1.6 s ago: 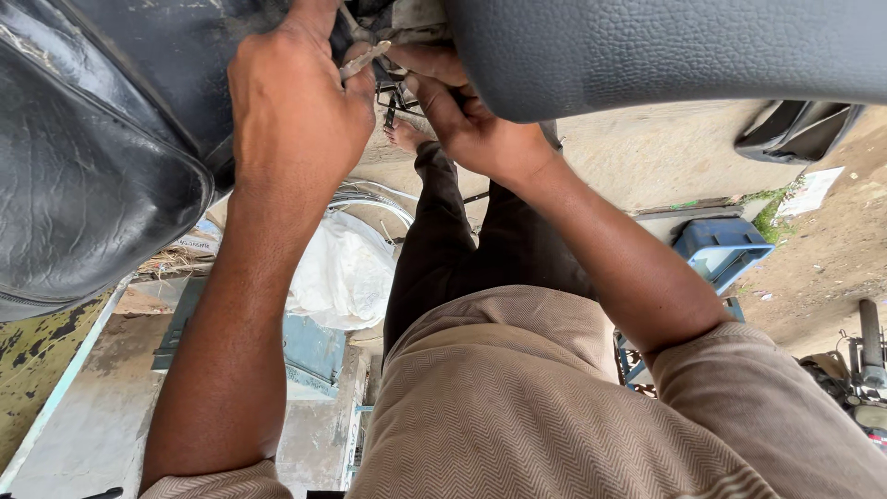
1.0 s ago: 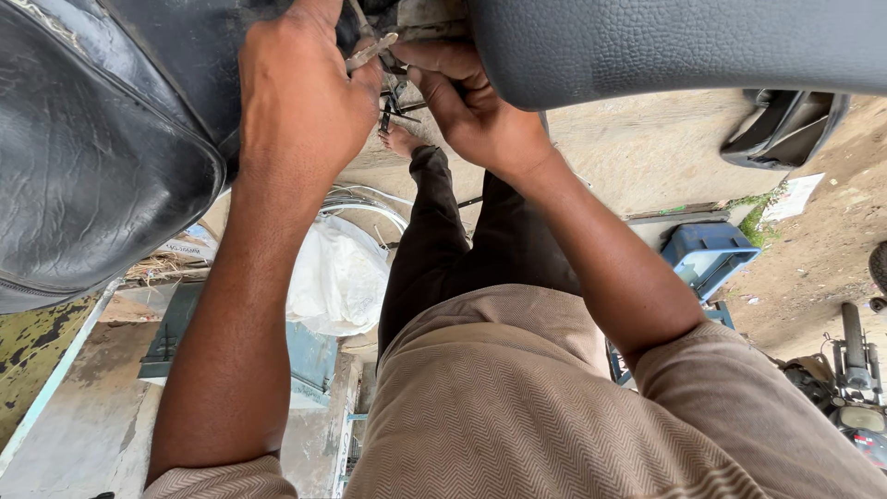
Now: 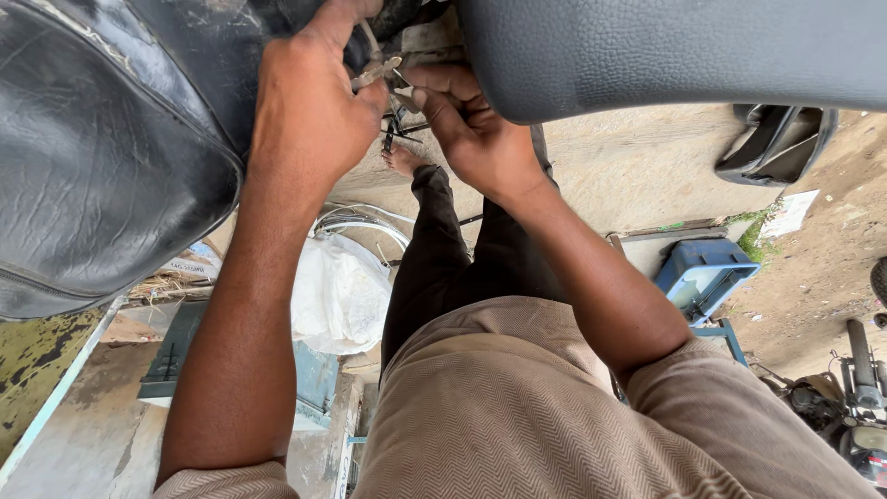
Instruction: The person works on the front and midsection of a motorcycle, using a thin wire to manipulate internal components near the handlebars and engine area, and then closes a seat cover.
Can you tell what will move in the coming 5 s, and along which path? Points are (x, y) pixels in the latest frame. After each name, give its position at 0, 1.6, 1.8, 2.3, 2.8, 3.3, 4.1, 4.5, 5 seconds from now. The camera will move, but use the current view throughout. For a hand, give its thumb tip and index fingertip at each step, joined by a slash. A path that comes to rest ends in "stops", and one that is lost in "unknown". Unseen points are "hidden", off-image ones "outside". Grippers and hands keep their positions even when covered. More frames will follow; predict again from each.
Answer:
thin metal wire: (406, 82) (551, 211) (548, 184) (497, 198) (461, 215) (478, 212) (463, 144) (464, 98) (469, 170)
short beige stick: (376, 72) (413, 51) hidden hidden hidden hidden hidden hidden (382, 144)
left hand: (385, 77)/(379, 3) (379, 49)/(386, 24) (378, 26)/outside (370, 28)/(393, 9) (397, 18)/(383, 8) (406, 5)/outside outside (367, 140)/(383, 121) (396, 130)/(376, 65)
right hand: (422, 94)/(412, 76) (517, 177)/(508, 173) (499, 166)/(491, 161) (458, 179)/(452, 176) (430, 199)/(426, 192) (454, 201)/(449, 194) (433, 126)/(430, 93) (438, 62)/(430, 57) (430, 127)/(422, 128)

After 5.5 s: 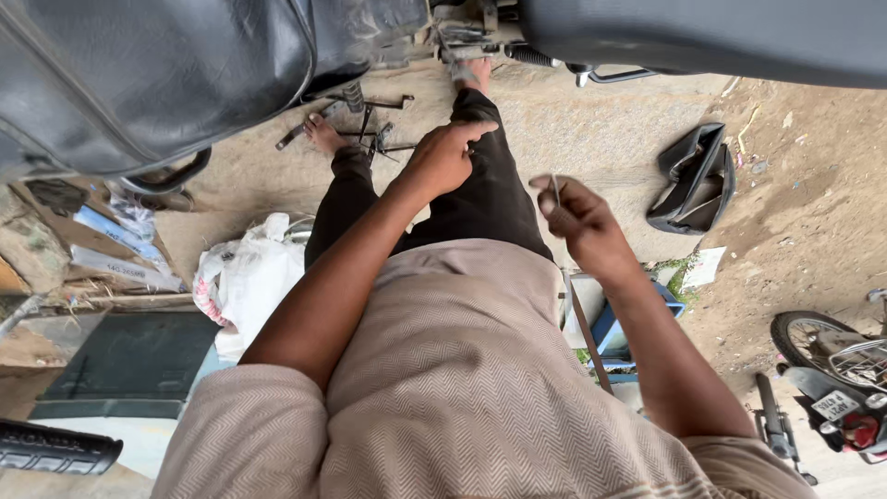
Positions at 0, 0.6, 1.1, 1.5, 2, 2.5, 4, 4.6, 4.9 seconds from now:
thin metal wire: (560, 211) (457, 71) (447, 59) (478, 113) (472, 169) (461, 142) (457, 97) (642, 398) (668, 352)
short beige stick: (391, 111) (388, 113) (404, 84) (416, 63) hidden hidden outside (268, 263) outside
black leather fuel tank cover: (139, 76) (139, 76) (139, 76) (139, 76) (139, 76) (139, 76) (142, 28) outside hidden
left hand: (463, 149)/(497, 119) (396, 93)/(414, 62) (410, 58)/(414, 39) (410, 60)/outside (407, 58)/(422, 13) (419, 51)/(419, 2) (418, 9)/(435, 4) (369, 273)/(397, 278) (128, 484)/(153, 496)
right hand: (542, 204)/(531, 187) (453, 70)/(453, 81) (445, 67)/(439, 79) (477, 44)/(464, 59) (441, 67)/(434, 90) (444, 35)/(429, 48) (421, 75)/(418, 66) (586, 444)/(574, 444) (721, 394)/(678, 362)

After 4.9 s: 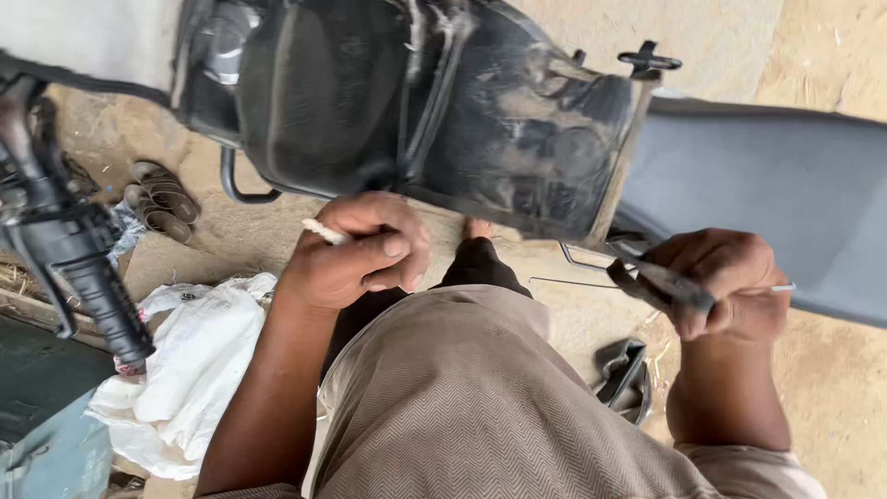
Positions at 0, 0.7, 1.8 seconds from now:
short beige stick: (328, 233) (305, 190) hidden
black leather fuel tank cover: (346, 97) (239, 131) (94, 329)
left hand: (395, 241)/(416, 245) (319, 180)/(324, 170) (308, 333)/(309, 349)
right hand: (674, 298)/(654, 298) (411, 92)/(445, 59) (304, 295)/(310, 260)

